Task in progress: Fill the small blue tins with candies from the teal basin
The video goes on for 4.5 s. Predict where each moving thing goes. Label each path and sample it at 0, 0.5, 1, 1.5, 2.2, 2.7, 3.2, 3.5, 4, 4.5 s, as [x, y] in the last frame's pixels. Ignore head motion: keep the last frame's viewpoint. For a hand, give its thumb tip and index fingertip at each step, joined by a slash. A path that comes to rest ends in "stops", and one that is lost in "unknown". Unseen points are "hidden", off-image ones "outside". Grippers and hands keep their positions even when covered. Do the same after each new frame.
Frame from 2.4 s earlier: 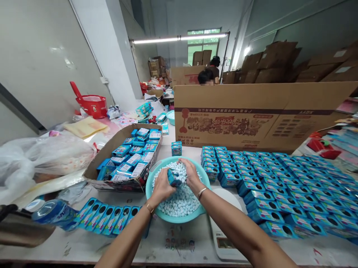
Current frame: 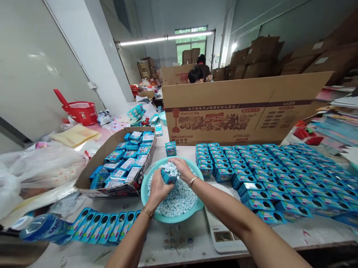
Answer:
pair of small blue tins: [168, 176] [170, 174] [169, 177] [171, 176] [165, 182] [159, 196] [165, 185] [171, 179] [166, 181] [168, 176]
left hand: [171, 184]/[165, 168] [171, 183]/[165, 167] [171, 185]/[166, 169] [172, 185]/[166, 168] [172, 193]/[162, 172] [165, 204]/[155, 183] [171, 194]/[161, 176] [173, 190]/[166, 172] [172, 190]/[163, 173] [174, 187]/[166, 168]
right hand: [169, 159]/[169, 160] [168, 161]/[169, 162] [170, 155]/[164, 165] [177, 152]/[167, 164] [186, 152]/[173, 158] [174, 181]/[172, 175] [183, 161]/[182, 163] [179, 157]/[177, 158] [170, 162]/[165, 164] [170, 185]/[165, 163]

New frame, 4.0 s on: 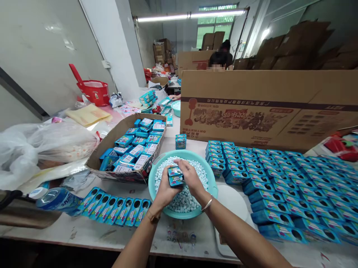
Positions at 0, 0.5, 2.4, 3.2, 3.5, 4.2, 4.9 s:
pair of small blue tins: [176, 176] [178, 172] [193, 141] stops
small blue tin: hidden hidden hidden [173, 193] [178, 202] [192, 254] [133, 185]
small blue tin: hidden hidden hidden [200, 189] [212, 185] [187, 230] [127, 176]
right hand: [184, 157]/[176, 159] [181, 182]/[176, 157] [168, 149]/[169, 149] [202, 183]/[198, 173] [214, 189]/[215, 175] outside/[185, 245] [171, 209]/[164, 209]

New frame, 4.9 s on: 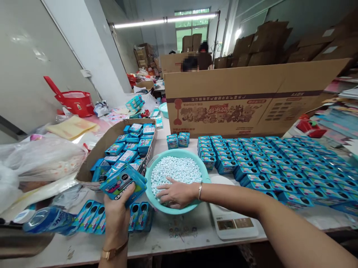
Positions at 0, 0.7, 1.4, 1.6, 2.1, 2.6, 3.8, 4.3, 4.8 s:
small blue tin: [128, 189] [171, 180] [168, 175] [172, 176] [171, 174] [170, 176] [171, 178] [173, 175] [169, 178]
small blue tin: [120, 181] [172, 174] [170, 169] [173, 171] [172, 168] [169, 169] [170, 172] [173, 169] [169, 171]
left hand: [134, 180]/[124, 176] [169, 185]/[167, 164] [173, 178]/[163, 164] [175, 176]/[164, 163] [174, 178]/[166, 163] [173, 178]/[166, 162] [171, 187]/[165, 169] [176, 183]/[167, 166] unknown
right hand: [169, 207]/[163, 208] [180, 161]/[178, 158] [169, 153]/[169, 155] [174, 144]/[171, 154] [172, 145]/[164, 155] [172, 146]/[166, 156] [176, 155]/[176, 158] [177, 146]/[170, 156] [171, 149]/[167, 158]

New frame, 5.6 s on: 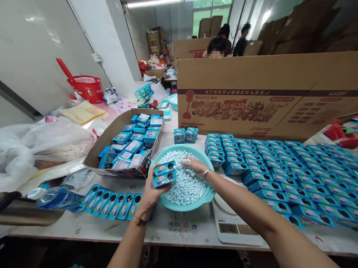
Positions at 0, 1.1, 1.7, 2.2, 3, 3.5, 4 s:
small blue tin: [165, 179] hidden [178, 178] [171, 194] [173, 174] stops
small blue tin: [164, 169] hidden [176, 169] [172, 179] [170, 166] [171, 166] [173, 164]
right hand: [179, 163]/[181, 162] [184, 142]/[176, 150] [184, 145]/[174, 156] [202, 153]/[190, 155] [187, 150]/[187, 151] [180, 147]/[178, 149] [186, 145]/[175, 150]

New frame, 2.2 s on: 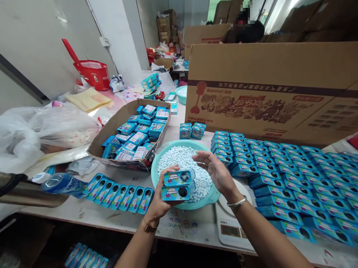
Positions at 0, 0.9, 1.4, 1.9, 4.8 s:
small blue tin: [176, 194] [179, 169] [182, 168] [181, 167] [198, 138]
small blue tin: [177, 178] [178, 161] [179, 160] [180, 159] [199, 133]
left hand: [186, 200]/[175, 172] [179, 177]/[172, 159] [178, 175]/[173, 157] [183, 176]/[176, 157] [116, 164]/[120, 163]
right hand: [212, 152]/[197, 154] [194, 147]/[194, 149] [188, 143]/[184, 145] [194, 142]/[181, 146] [154, 135]/[152, 129]

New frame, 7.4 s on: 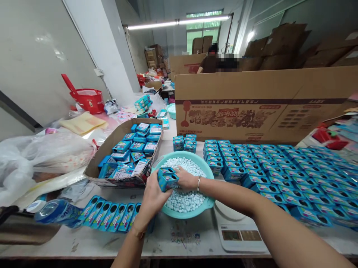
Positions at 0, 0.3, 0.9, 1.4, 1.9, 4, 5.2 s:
small blue tin: [168, 182] [174, 184] [177, 180] [179, 178] [177, 176] stops
small blue tin: [168, 174] [176, 178] [179, 174] [180, 172] [179, 170] [177, 169] [176, 170]
left hand: [169, 188]/[160, 171] [170, 190]/[172, 180] [178, 186]/[171, 169] [181, 184]/[171, 168] [179, 184]/[172, 167] [177, 182]/[168, 166] [177, 183]/[170, 169]

